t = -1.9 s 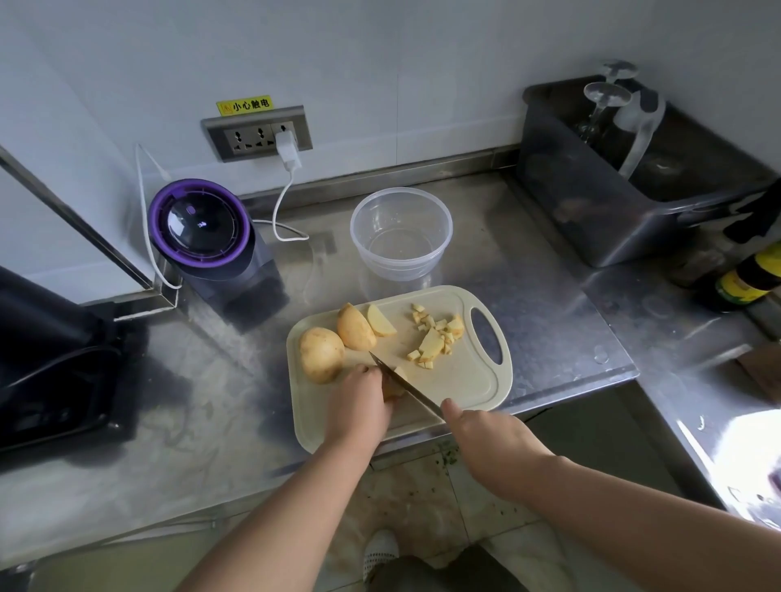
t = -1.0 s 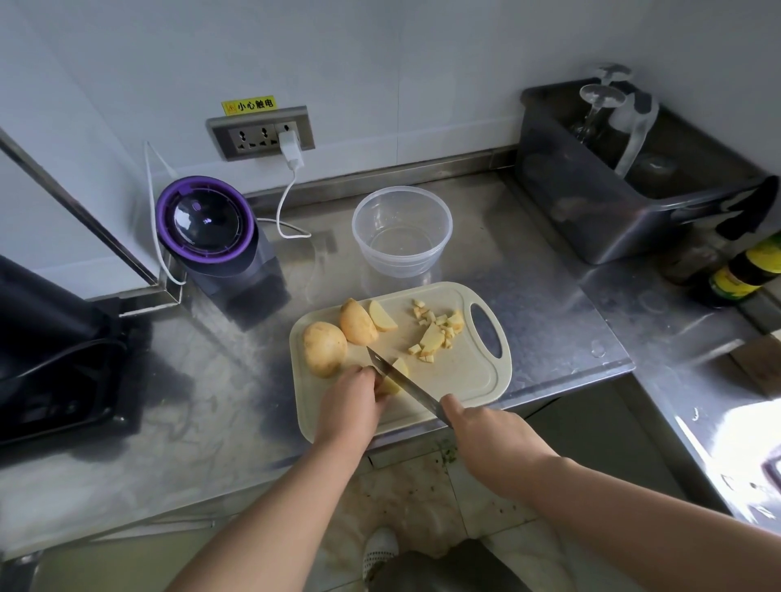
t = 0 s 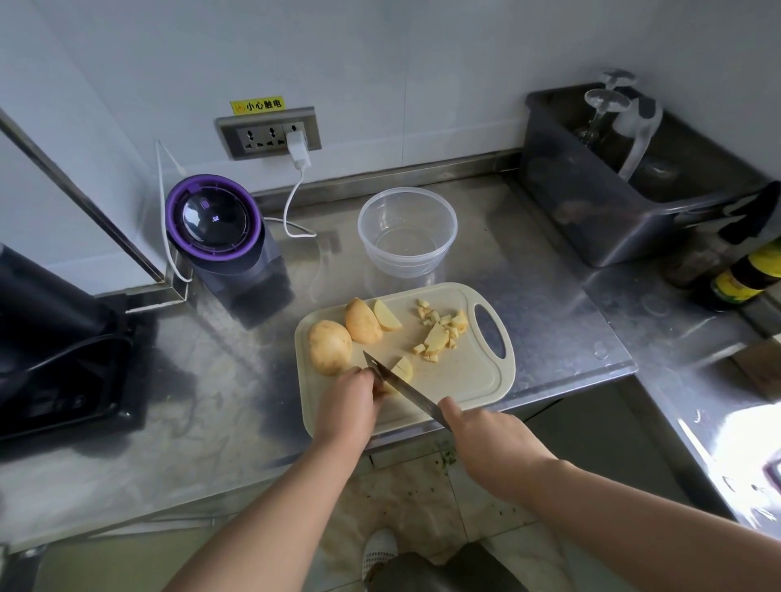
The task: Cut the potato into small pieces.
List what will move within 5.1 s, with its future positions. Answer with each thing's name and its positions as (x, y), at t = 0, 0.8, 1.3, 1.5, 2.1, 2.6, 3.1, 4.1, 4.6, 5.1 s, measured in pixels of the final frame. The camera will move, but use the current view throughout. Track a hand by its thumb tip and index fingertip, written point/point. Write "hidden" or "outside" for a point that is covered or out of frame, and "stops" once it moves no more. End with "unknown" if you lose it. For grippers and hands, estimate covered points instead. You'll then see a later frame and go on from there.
kitchen cleaver: (412, 393) (463, 341) (468, 331) (469, 323) (476, 324) (450, 374) (442, 371) (410, 375) (416, 360) (407, 376)
small potato chunk: (393, 377) (413, 367) (436, 356) stops
potato wedge: (387, 316) (387, 316) (387, 316) (392, 315) (407, 310) (381, 391) (392, 397) (391, 377) stops
left hand: (383, 382)/(376, 376) (409, 378)/(401, 348) (418, 347)/(418, 339) (403, 307)/(406, 291) (404, 326)/(402, 313) (384, 398)/(389, 381) (393, 399)/(396, 379) (387, 377)/(388, 373) stops
right hand: (474, 431)/(442, 408) (498, 370)/(495, 371) (500, 355)/(492, 339) (499, 348)/(489, 328) (508, 348)/(500, 336) (484, 385)/(470, 371) (477, 379)/(467, 372) (449, 409)/(431, 383) (468, 399)/(442, 371) (461, 411)/(432, 388)

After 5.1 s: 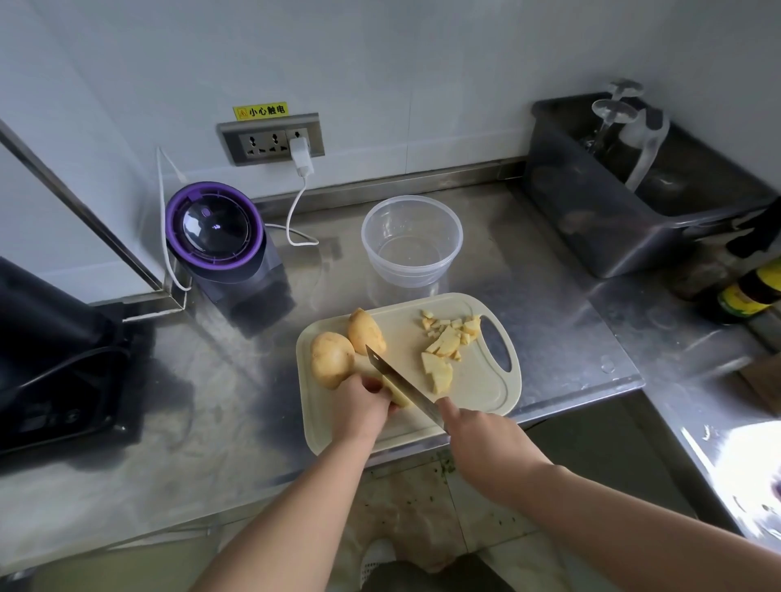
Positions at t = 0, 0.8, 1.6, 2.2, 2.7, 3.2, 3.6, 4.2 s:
kitchen cleaver: (412, 392) (411, 386) (402, 393) (419, 364) (448, 355) (438, 379) (433, 387) (433, 381)
potato wedge: (395, 392) (395, 391) (390, 396) (399, 388) (414, 385) (410, 393) stops
left hand: (395, 388)/(396, 390) (389, 387)/(391, 387) (390, 394)/(392, 388) (378, 385)/(381, 380) (397, 375)/(413, 362) (415, 399)/(405, 377) (396, 404)/(393, 377) (409, 402)/(391, 380)
right hand: (468, 429)/(438, 404) (460, 424)/(435, 397) (451, 437)/(424, 405) (459, 401)/(447, 384) (491, 388)/(475, 370) (479, 416)/(465, 399) (467, 432)/(450, 401) (480, 423)/(457, 401)

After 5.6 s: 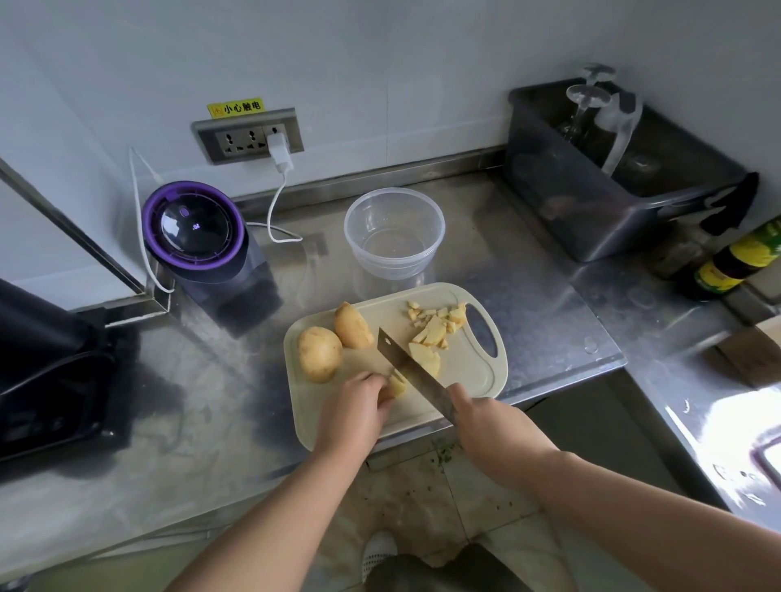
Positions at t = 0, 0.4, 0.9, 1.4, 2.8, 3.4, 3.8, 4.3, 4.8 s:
kitchen cleaver: (422, 380) (413, 393) (411, 392) (406, 395) (396, 399) (417, 371) (417, 393) (414, 385) (415, 362)
potato wedge: (395, 386) (391, 386) (391, 387) (388, 388) (387, 384) (395, 385) (402, 367) (403, 365) hidden
large cut potato piece: (353, 327) (353, 327) (353, 327) (353, 327) (353, 327) (353, 327) (353, 327) (357, 328) (342, 280)
left hand: (394, 391)/(390, 382) (384, 392)/(387, 387) (382, 393)/(383, 393) (375, 403)/(376, 397) (371, 393)/(371, 386) (384, 385)/(383, 378) (348, 343)/(349, 341) (364, 330)/(352, 288) (354, 284)/(331, 249)
right hand: (474, 420)/(451, 397) (467, 430)/(441, 409) (464, 436)/(436, 404) (464, 435)/(437, 413) (452, 436)/(427, 415) (453, 404)/(451, 401) (464, 403)/(451, 398) (462, 395)/(439, 376) (455, 344)/(443, 345)

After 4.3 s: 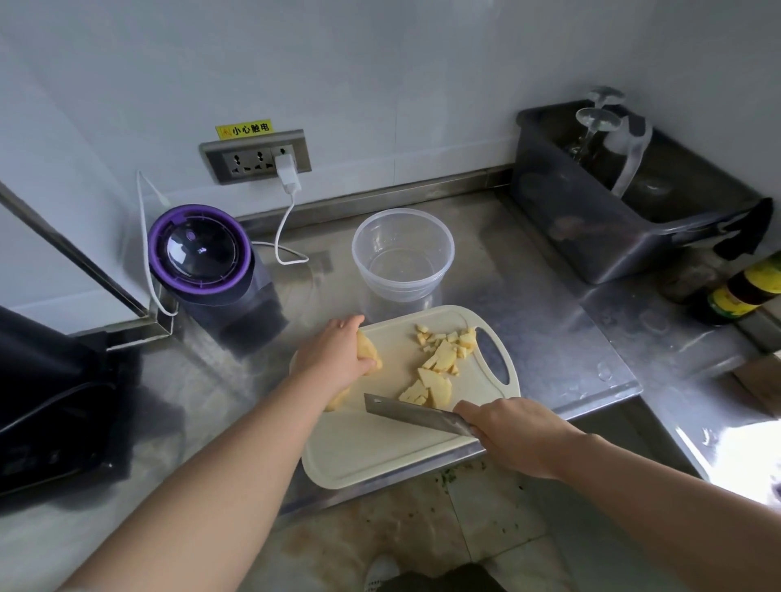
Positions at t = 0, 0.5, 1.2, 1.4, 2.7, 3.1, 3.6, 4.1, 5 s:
kitchen cleaver: (425, 416) (426, 392) (422, 354) (445, 322) (464, 336) (425, 391) (388, 402) (435, 343) (424, 359)
large cut potato piece: (365, 354) (352, 307) (376, 391) (396, 416) (414, 397) (376, 443) (339, 442) stops
round yellow potato: (334, 397) (334, 397) (334, 397) (334, 397) (334, 397) (334, 397) (334, 397) (334, 374) (339, 346)
pile of diced potato: (447, 349) (444, 352) (422, 362) stops
left hand: (373, 357)/(360, 313) (365, 312)/(340, 275) (391, 400)/(379, 356) (412, 429)/(397, 381) (424, 386)/(371, 351) (384, 423)/(359, 421) (323, 419)/(311, 444) (340, 387)/(336, 339) (335, 353)/(344, 309)
right hand: (475, 427)/(451, 406) (467, 373)/(455, 373) (458, 346)/(457, 351) (492, 334)/(494, 342) (505, 351)/(481, 331) (473, 394)/(474, 412) (427, 383)/(404, 383) (480, 355)/(460, 350) (471, 367)/(454, 366)

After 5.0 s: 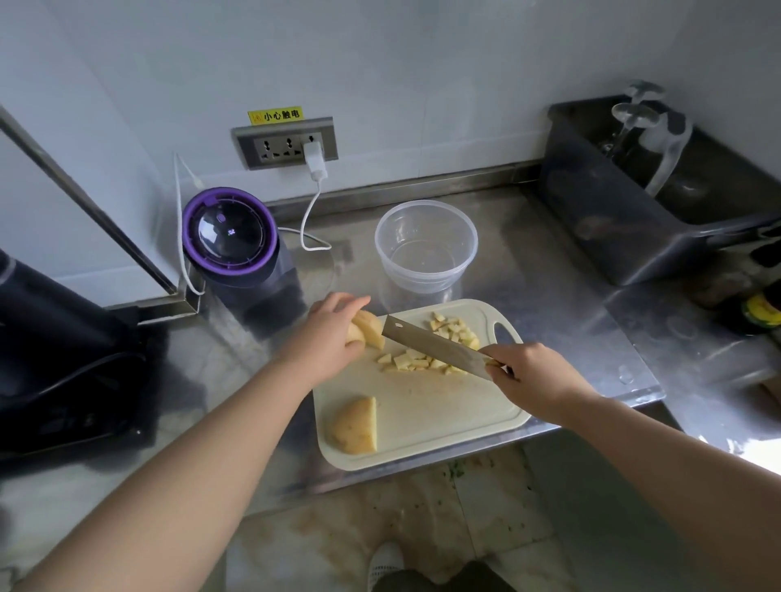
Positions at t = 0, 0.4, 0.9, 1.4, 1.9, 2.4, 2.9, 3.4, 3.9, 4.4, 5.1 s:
kitchen cleaver: (444, 349) (421, 389) (414, 381) (400, 394) (396, 398) (394, 397) (391, 389) (399, 368) (395, 397) (395, 397) (377, 382)
large cut potato piece: (355, 426) (360, 420) (373, 409) (378, 409) stops
left hand: (356, 338)/(367, 295) (372, 437)/(364, 378) (381, 408)/(359, 387) (385, 403)/(358, 398) (379, 399)/(360, 396) (373, 402)/(361, 399) (376, 403)/(360, 397) (374, 403)/(354, 388) (374, 401)/(354, 402) stops
right hand: (492, 360)/(473, 358) (469, 391)/(474, 409) (457, 405)/(444, 390) (455, 428)/(427, 397) (457, 440)/(424, 401) (441, 438)/(416, 406) (445, 421)/(420, 396) (460, 400)/(431, 369) (457, 434)/(423, 400) (456, 431)/(420, 396) (436, 408)/(406, 387)

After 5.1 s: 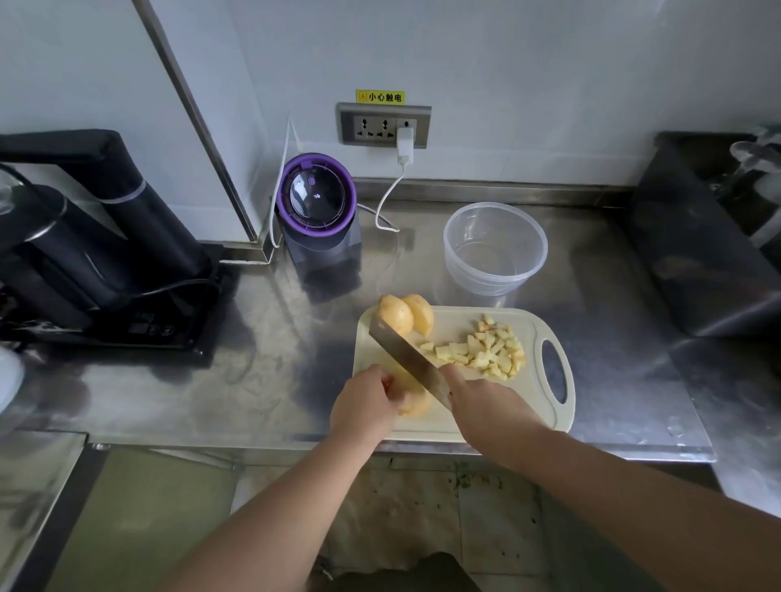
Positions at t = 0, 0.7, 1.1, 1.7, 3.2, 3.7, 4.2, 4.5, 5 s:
kitchen cleaver: (416, 364) (421, 376) (415, 376) (420, 356) (417, 360) (413, 374) (401, 376) (401, 376) (409, 376)
left hand: (407, 383)/(393, 377) (410, 388)/(395, 384) (405, 387)/(394, 383) (405, 388)/(395, 384) (406, 389)/(394, 388) (405, 390)/(392, 389) (402, 390)/(394, 388) (401, 389)/(395, 389) (402, 394)/(391, 393)
right hand: (467, 402)/(443, 375) (476, 424)/(447, 385) (463, 425)/(437, 387) (468, 398)/(450, 371) (467, 407)/(446, 375) (465, 420)/(441, 387) (449, 422)/(427, 387) (448, 421)/(428, 388) (460, 425)/(440, 394)

